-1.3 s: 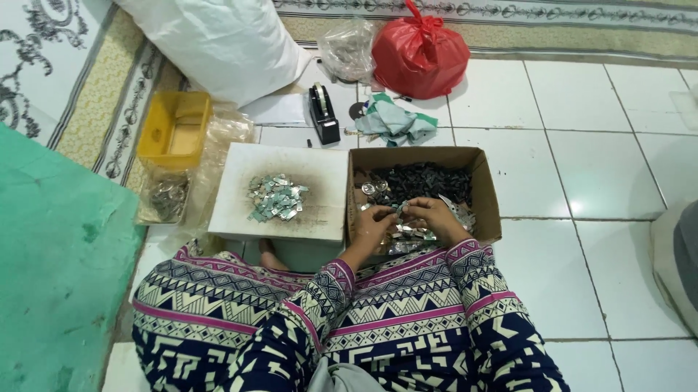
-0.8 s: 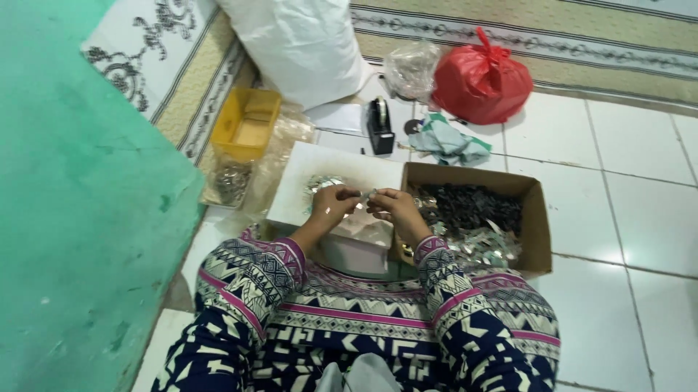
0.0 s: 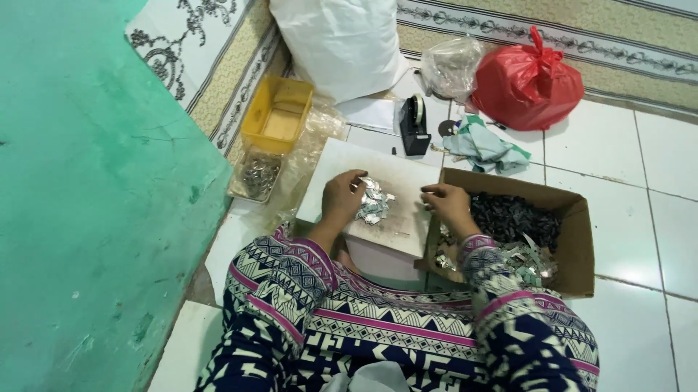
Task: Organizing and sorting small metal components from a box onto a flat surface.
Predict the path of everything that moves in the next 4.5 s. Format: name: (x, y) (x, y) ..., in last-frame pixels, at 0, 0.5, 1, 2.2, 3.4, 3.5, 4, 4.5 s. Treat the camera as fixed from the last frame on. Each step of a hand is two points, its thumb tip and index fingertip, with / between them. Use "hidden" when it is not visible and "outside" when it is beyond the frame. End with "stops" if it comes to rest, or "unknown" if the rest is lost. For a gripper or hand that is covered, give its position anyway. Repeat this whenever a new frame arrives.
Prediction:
small silvery-green metal pieces: hidden hidden hidden (466, 228) (470, 226) (473, 225) (472, 222) (422, 208)
left hand: (363, 186)/(365, 176) (465, 249)/(468, 241) (466, 244)/(457, 226) (465, 243)/(464, 235) (470, 231)/(462, 223) (467, 229)/(459, 221) (463, 225)/(459, 217) (412, 209)/(414, 199)
right hand: (423, 198)/(425, 190) (504, 257)/(502, 248) (474, 254)/(476, 251) (478, 246)/(478, 244) (485, 222)/(485, 221) (483, 225)/(482, 222) (478, 228)/(478, 223) (423, 212)/(424, 208)

